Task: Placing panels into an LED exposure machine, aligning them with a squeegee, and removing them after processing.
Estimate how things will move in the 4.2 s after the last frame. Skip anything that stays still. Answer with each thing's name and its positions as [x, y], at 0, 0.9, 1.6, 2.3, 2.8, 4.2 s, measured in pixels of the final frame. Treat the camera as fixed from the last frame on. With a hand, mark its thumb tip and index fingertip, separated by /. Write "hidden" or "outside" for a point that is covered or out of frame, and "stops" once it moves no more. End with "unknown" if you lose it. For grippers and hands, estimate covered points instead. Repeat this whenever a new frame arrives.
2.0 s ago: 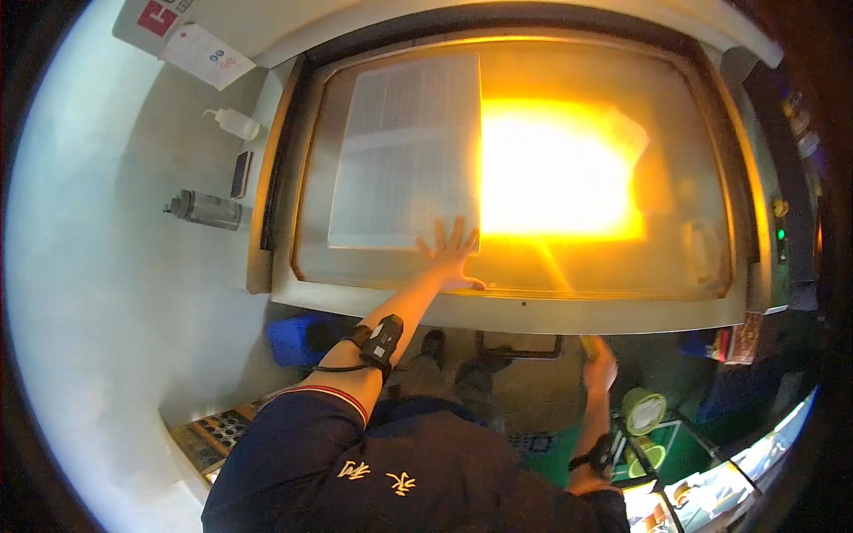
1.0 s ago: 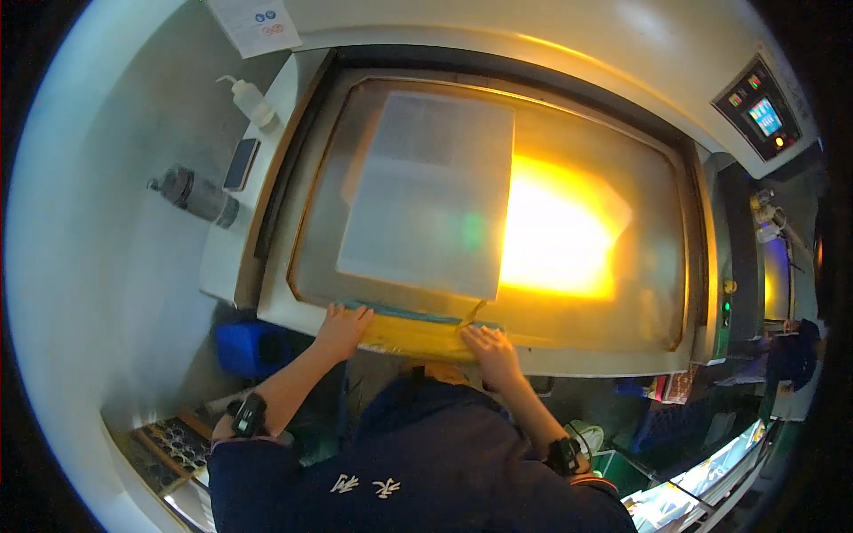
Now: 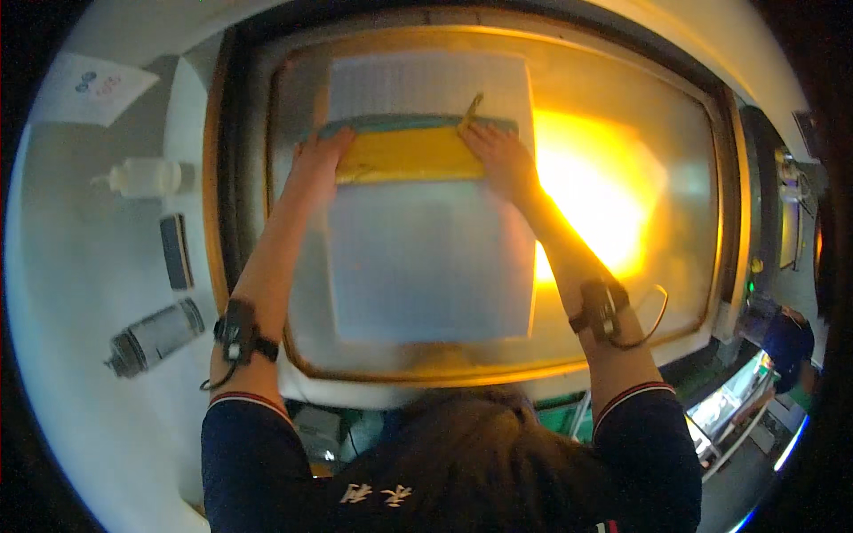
yellow squeegee with blue edge: [411, 151] [496, 49] [507, 341] [571, 329] [419, 292] [451, 248]
left hand: [330, 172]/[347, 130] [421, 56]/[442, 27] [438, 392]/[455, 349] [506, 367]/[513, 326] [350, 305]/[363, 266] [383, 267]/[406, 233]
right hand: [486, 157]/[466, 130] [572, 67]/[550, 40] [617, 310]/[618, 287] [700, 279]/[708, 253] [488, 300]/[476, 276] [530, 263]/[511, 239]

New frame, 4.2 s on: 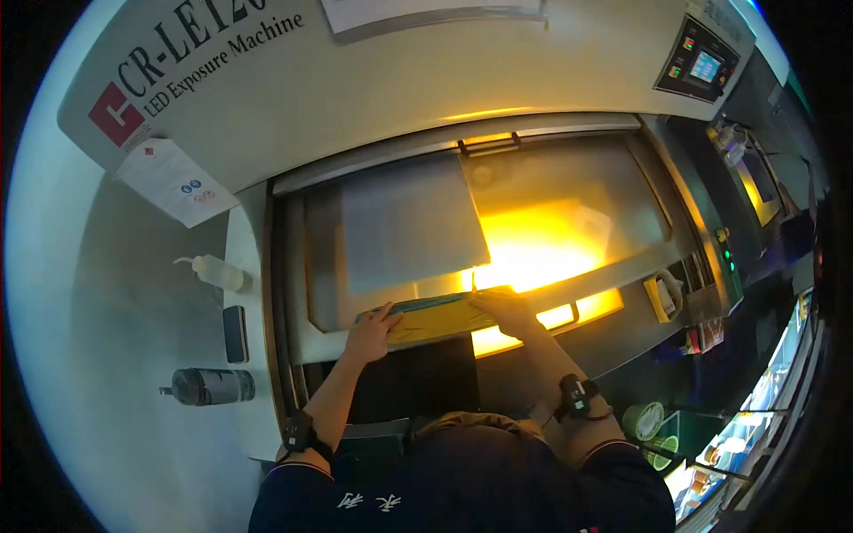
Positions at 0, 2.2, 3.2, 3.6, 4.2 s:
dark copper-edged panel: [413, 380] [420, 365] [544, 397] outside outside
upper exposure drawer with hinged clear lid: hidden [420, 366] [565, 278] stops
left hand: [389, 342]/[402, 314] [466, 403]/[467, 382] [443, 438]/[452, 407] [530, 475]/[551, 458] [593, 529]/[612, 526]
right hand: [495, 316]/[475, 301] [700, 343]/[685, 340] [538, 473]/[533, 471] outside outside

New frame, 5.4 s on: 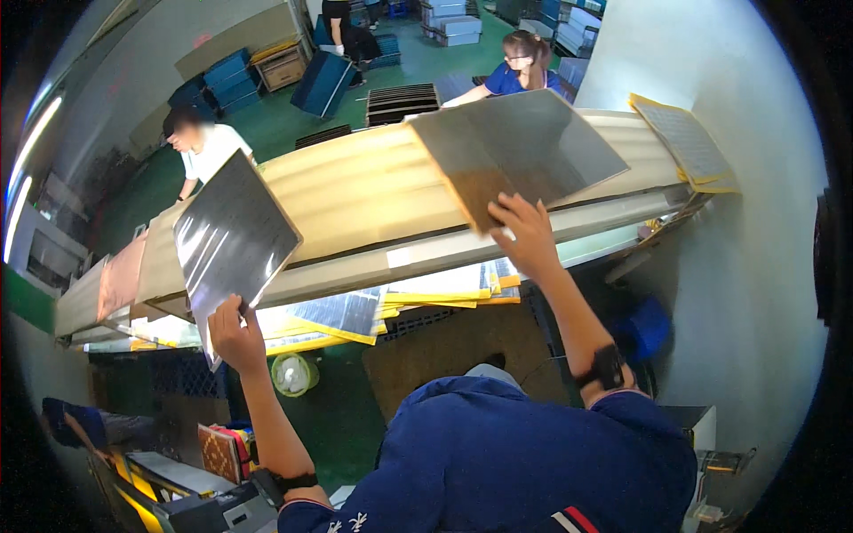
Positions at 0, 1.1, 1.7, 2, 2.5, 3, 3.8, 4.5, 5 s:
dark copper-edged panel: [235, 247] [430, 301] outside outside outside outside outside stops
dark copper-edged panel: [517, 153] [473, 233] outside outside outside outside stops
left hand: [247, 304]/[241, 300] [457, 353]/[441, 345] outside outside [587, 532]/outside outside outside outside outside
right hand: [494, 233]/[498, 209] [574, 270]/[561, 264] [422, 502]/[417, 504] outside outside unknown

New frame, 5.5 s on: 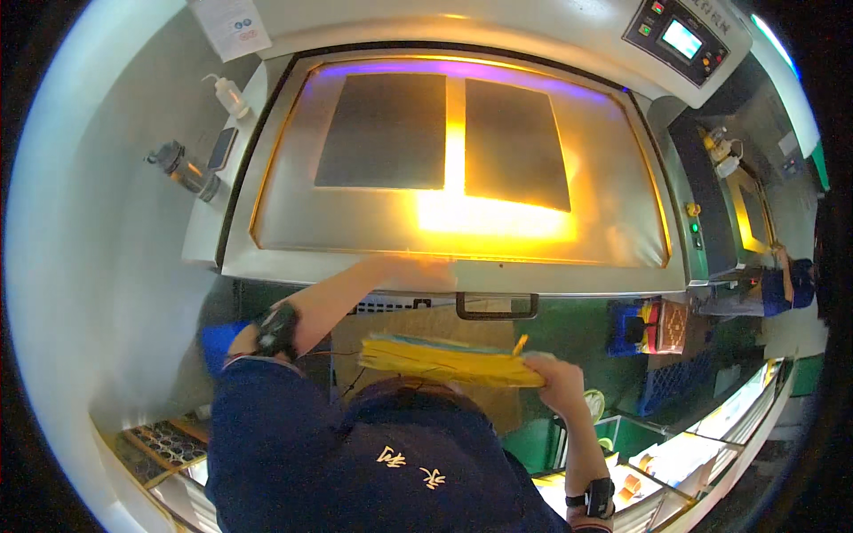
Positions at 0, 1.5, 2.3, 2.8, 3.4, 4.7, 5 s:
yellow squeegee with blue edge: [450, 362] [392, 196] [434, 237] [515, 230] [529, 93] [493, 121] [514, 253]
left hand: [443, 287]/[444, 258] [339, 204]/[362, 180] [367, 238]/[390, 210] [442, 233]/[470, 204] [480, 86]/[497, 74] [453, 132]/[461, 111] [444, 269]/[471, 241]
right hand: [538, 375]/[528, 361] [460, 205]/[444, 184] [494, 232]/[478, 207] [567, 233]/[553, 211] [564, 106]/[551, 89] [542, 137]/[528, 120] [565, 265]/[554, 244]

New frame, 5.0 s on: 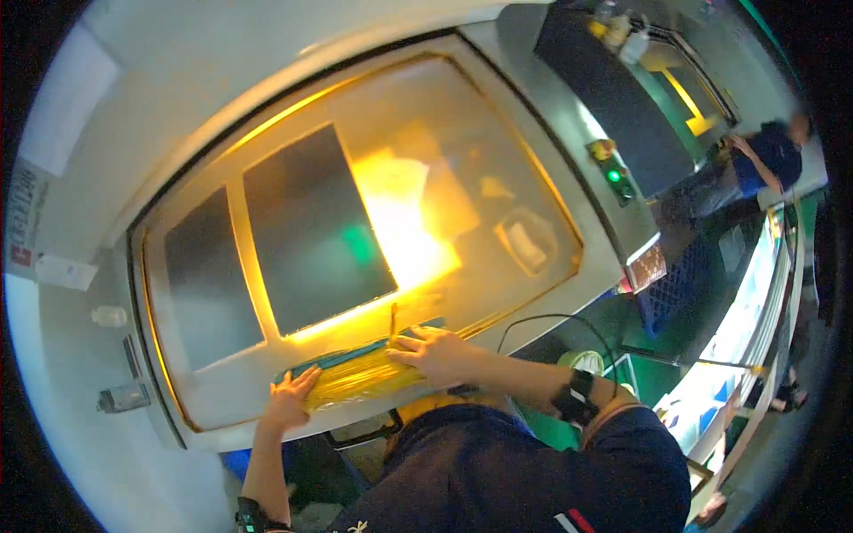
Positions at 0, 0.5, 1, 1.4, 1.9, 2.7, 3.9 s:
yellow squeegee with blue edge: [360, 370] [380, 323] [351, 380] [244, 224] [259, 151] [298, 345] hidden
left hand: [308, 413]/[322, 371] [337, 386]/[330, 342] [291, 414]/[298, 378] [199, 263]/[206, 233] [223, 188]/[228, 165] [282, 386]/[266, 349] [276, 445]/[269, 428]
right hand: [422, 357]/[397, 343] [600, 208]/[622, 193] [444, 342]/[443, 309] [424, 367]/[432, 338] [417, 366]/[432, 335] [370, 331]/[335, 311] [337, 362]/[347, 347]

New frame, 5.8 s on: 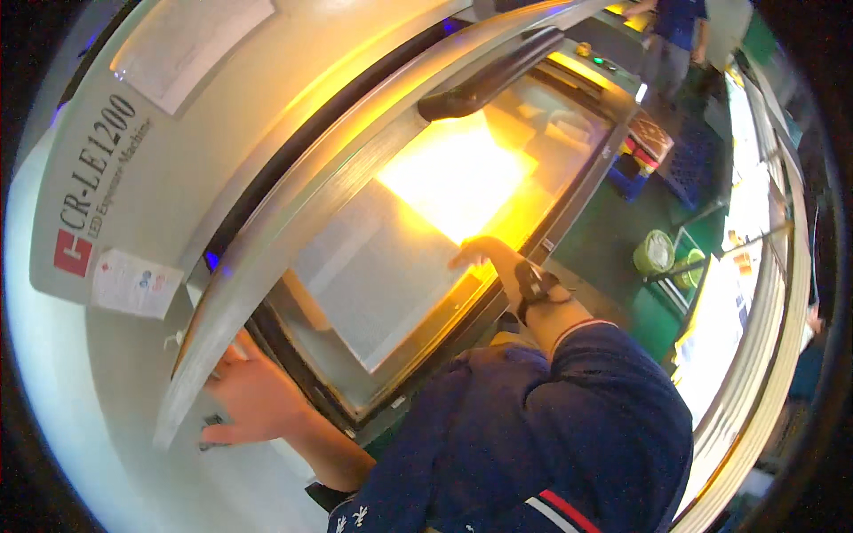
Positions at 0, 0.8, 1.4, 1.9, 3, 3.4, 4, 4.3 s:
large light gray panel: [373, 273] [622, 388] [631, 485] [632, 493] stops
dark copper-edged panel: hidden hidden hidden hidden outside [663, 529] [617, 367] [431, 300]
lower exposure drawer with hinged clear lid: [360, 153] [546, 170] stops
left hand: [196, 433]/[178, 355] [453, 310]/[451, 278] [562, 402]/[562, 380] [498, 396]/[506, 378] [469, 386]/[472, 371] [537, 414]/[541, 405] [558, 393]/[563, 376] [413, 335]/[407, 327]
right hand: [453, 264]/[462, 257] [584, 435]/[577, 427] [578, 482]/[580, 474] [568, 486]/[549, 489] [673, 523]/[682, 498] [607, 517]/[604, 506] [598, 484]/[594, 474] [573, 451]/[568, 443]

